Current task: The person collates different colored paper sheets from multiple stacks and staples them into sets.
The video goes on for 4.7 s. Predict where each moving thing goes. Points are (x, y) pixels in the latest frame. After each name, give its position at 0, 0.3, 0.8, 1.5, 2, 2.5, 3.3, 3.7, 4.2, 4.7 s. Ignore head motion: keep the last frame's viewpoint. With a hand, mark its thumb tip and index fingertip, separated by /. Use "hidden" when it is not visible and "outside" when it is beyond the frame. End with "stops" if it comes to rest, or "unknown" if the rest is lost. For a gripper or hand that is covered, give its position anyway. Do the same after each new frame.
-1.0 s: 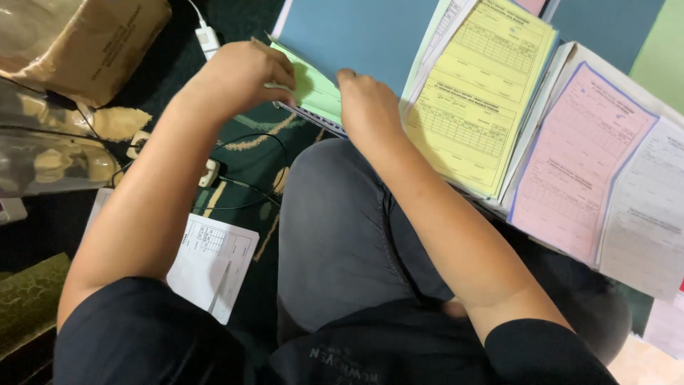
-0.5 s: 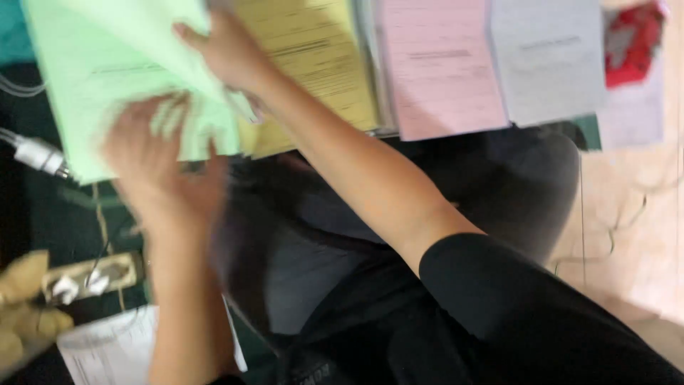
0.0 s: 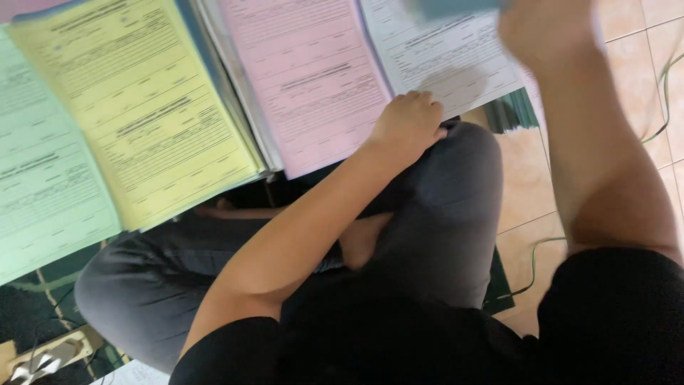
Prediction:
bundle of collated sheets with blue cover: (454, 9) (443, 38) (455, 45) (322, 60) (318, 62) (324, 58) (323, 57) (323, 60) (330, 64) (327, 65)
white printed form sheet: (449, 59) (453, 108) (466, 112) hidden hidden hidden hidden hidden hidden hidden
pink printed form sheet: (308, 70) (308, 70) (308, 70) (308, 70) (308, 70) (346, 143) (341, 143) (340, 144) (356, 142) (346, 141)
left hand: (443, 129)/(425, 120) (428, 124)/(419, 123) (449, 112)/(439, 117) (320, 179)/(309, 164) (322, 168)/(320, 150) (327, 160)/(318, 147) (325, 155)/(305, 149) (321, 165)/(307, 152) (343, 167)/(334, 154) (321, 175)/(318, 164)
right hand: (507, 19)/(481, 14) (485, 91)/(460, 80) (474, 109)/(459, 86) (381, 116)/(353, 105) (363, 132)/(355, 117) (371, 129)/(369, 117) (375, 128)/(375, 120) (376, 128)/(375, 120) (373, 130)/(362, 118) (379, 127)/(363, 116)

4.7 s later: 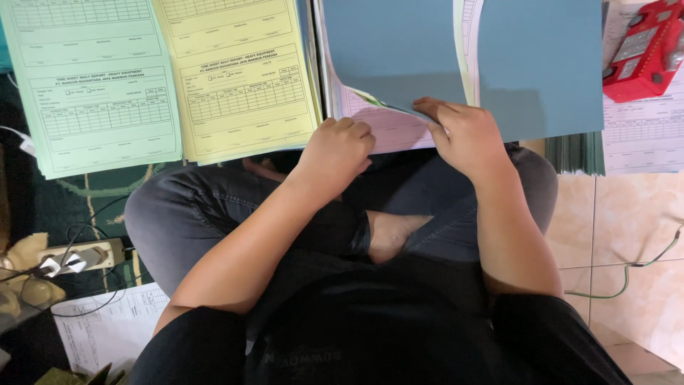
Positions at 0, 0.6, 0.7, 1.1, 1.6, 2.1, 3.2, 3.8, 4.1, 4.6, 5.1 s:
bundle of collated sheets with blue cover: (395, 51) (398, 55) (398, 56) (396, 60) (398, 64) (400, 60) (382, 34) (200, 0) (210, 31) outside (61, 23)
pink printed form sheet: (393, 130) (392, 134) (392, 135) (395, 143) (392, 144) (390, 138) (364, 111) hidden hidden hidden hidden
yellow printed form sheet: (237, 70) (237, 70) (237, 70) (237, 70) (237, 70) (237, 70) (237, 70) (237, 70) (250, 122) outside hidden
left hand: (362, 157)/(362, 146) (364, 153)/(354, 152) (366, 152)/(355, 153) (363, 174)/(360, 154) (357, 155)/(356, 151) (365, 130)/(360, 136) (302, 107)/(305, 101) (241, 141)/(234, 121) (241, 126)/(237, 123) (103, 132)/(87, 120) (89, 148)/(86, 141)
right hand: (430, 122)/(417, 109) (425, 124)/(414, 116) (425, 124)/(414, 117) (427, 132)/(415, 125) (424, 133)/(416, 125) (424, 134)/(417, 123) (428, 121)/(441, 111) (264, 68)/(249, 55) (258, 109)/(258, 98) (242, 10)/outside (132, 97)/(131, 90)

